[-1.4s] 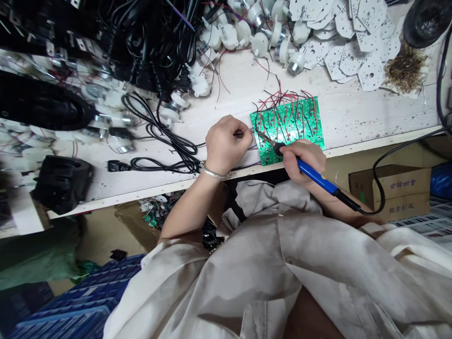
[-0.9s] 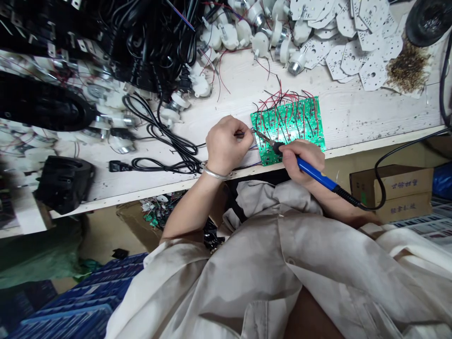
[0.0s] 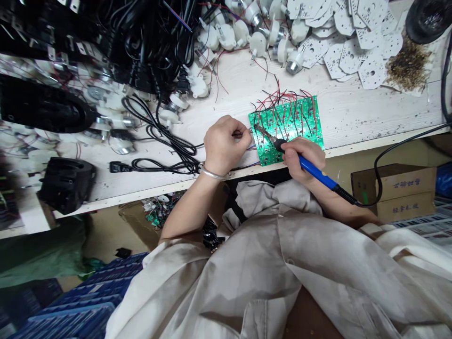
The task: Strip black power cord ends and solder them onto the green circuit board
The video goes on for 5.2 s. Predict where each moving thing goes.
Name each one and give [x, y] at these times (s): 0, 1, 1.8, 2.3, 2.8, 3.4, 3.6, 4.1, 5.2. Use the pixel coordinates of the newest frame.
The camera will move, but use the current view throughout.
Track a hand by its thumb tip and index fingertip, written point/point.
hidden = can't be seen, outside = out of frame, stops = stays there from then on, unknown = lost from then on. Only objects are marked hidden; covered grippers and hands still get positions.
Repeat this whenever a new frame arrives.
blue soldering iron: [300, 160] [302, 159] [291, 164] [296, 157] [313, 142] [330, 140] [331, 142] [341, 139] [307, 154]
black power cord: [169, 143] [172, 140] [165, 141] [162, 137] [159, 137] [196, 150] stops
black power cord: hidden hidden hidden hidden hidden hidden outside [179, 147] [201, 158]
left hand: [244, 133]/[243, 138] [247, 127]/[247, 129] [245, 128]/[246, 132] [245, 129]/[246, 133] [246, 128]/[246, 134] [209, 38]/[193, 36] [156, 9]/outside [196, 145]/[195, 129] [284, 155]/[288, 153]
right hand: [284, 151]/[280, 150] [289, 151]/[286, 146] [277, 155]/[274, 153] [283, 155]/[282, 144] [299, 149]/[305, 134] [317, 142]/[326, 132] [316, 141]/[325, 131] [326, 142]/[338, 128] [293, 154]/[289, 148]

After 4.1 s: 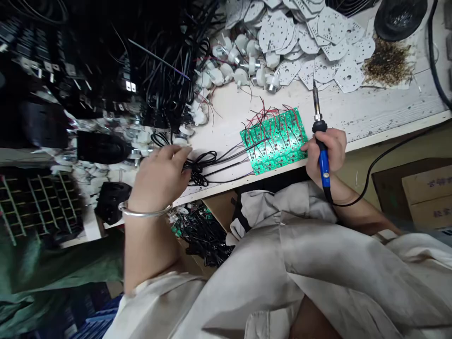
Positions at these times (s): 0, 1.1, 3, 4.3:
blue soldering iron: [321, 143] [292, 160] [321, 197] [322, 189]
black power cord: [185, 166] [196, 174] stops
left hand: [198, 162]/[198, 149] [269, 163]/[272, 162] [262, 172]/[261, 178] [263, 166]/[263, 172]
right hand: [309, 147]/[315, 133] [278, 162]/[275, 156] [300, 190]/[299, 188] [304, 182]/[298, 181]

